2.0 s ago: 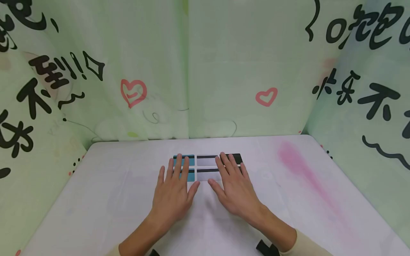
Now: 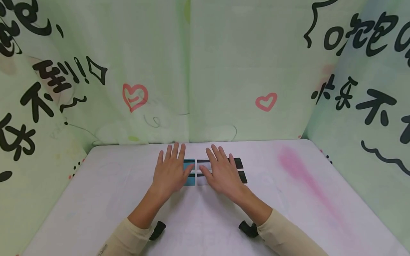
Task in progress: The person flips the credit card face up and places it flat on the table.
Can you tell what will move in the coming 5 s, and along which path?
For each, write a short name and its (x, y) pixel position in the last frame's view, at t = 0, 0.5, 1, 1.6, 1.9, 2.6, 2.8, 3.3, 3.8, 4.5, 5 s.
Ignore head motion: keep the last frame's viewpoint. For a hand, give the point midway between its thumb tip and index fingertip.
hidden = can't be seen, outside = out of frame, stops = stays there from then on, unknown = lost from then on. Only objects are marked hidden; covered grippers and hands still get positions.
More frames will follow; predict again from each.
right hand: (210, 157) (209, 154) (207, 154) (204, 153) (202, 154) (199, 156) (197, 157) (198, 158) (200, 160) stops

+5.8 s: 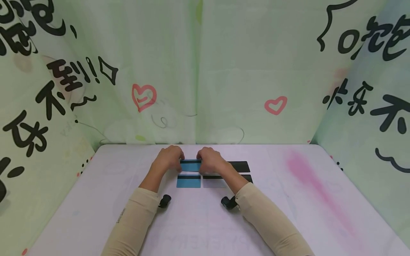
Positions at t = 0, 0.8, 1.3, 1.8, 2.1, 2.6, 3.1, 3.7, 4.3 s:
blue credit card: (190, 166) (191, 162) (194, 161) (196, 161) (197, 161) stops
right hand: (204, 163) (203, 160) (206, 158) (208, 158) (209, 157) (208, 156) (209, 154) (207, 153) (204, 153)

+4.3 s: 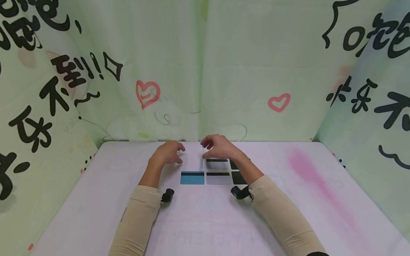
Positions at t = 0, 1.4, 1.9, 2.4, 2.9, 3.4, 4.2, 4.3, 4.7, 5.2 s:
blue credit card: (203, 156) (200, 155) (198, 154) (198, 154) (197, 154) (195, 155) (193, 156) stops
right hand: (207, 150) (203, 153) (202, 154) (202, 156) (202, 157) (201, 158) stops

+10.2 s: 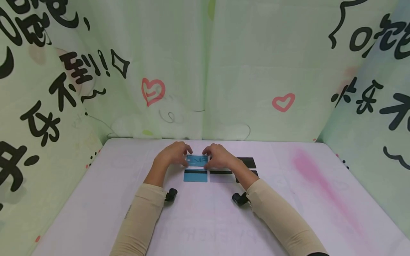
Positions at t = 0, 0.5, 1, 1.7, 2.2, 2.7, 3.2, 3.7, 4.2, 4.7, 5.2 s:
left hand: (196, 158) (196, 159) (196, 164) (196, 170) (196, 173) stops
right hand: (209, 160) (208, 159) (209, 163) (210, 167) (209, 174) (209, 175) (210, 176) stops

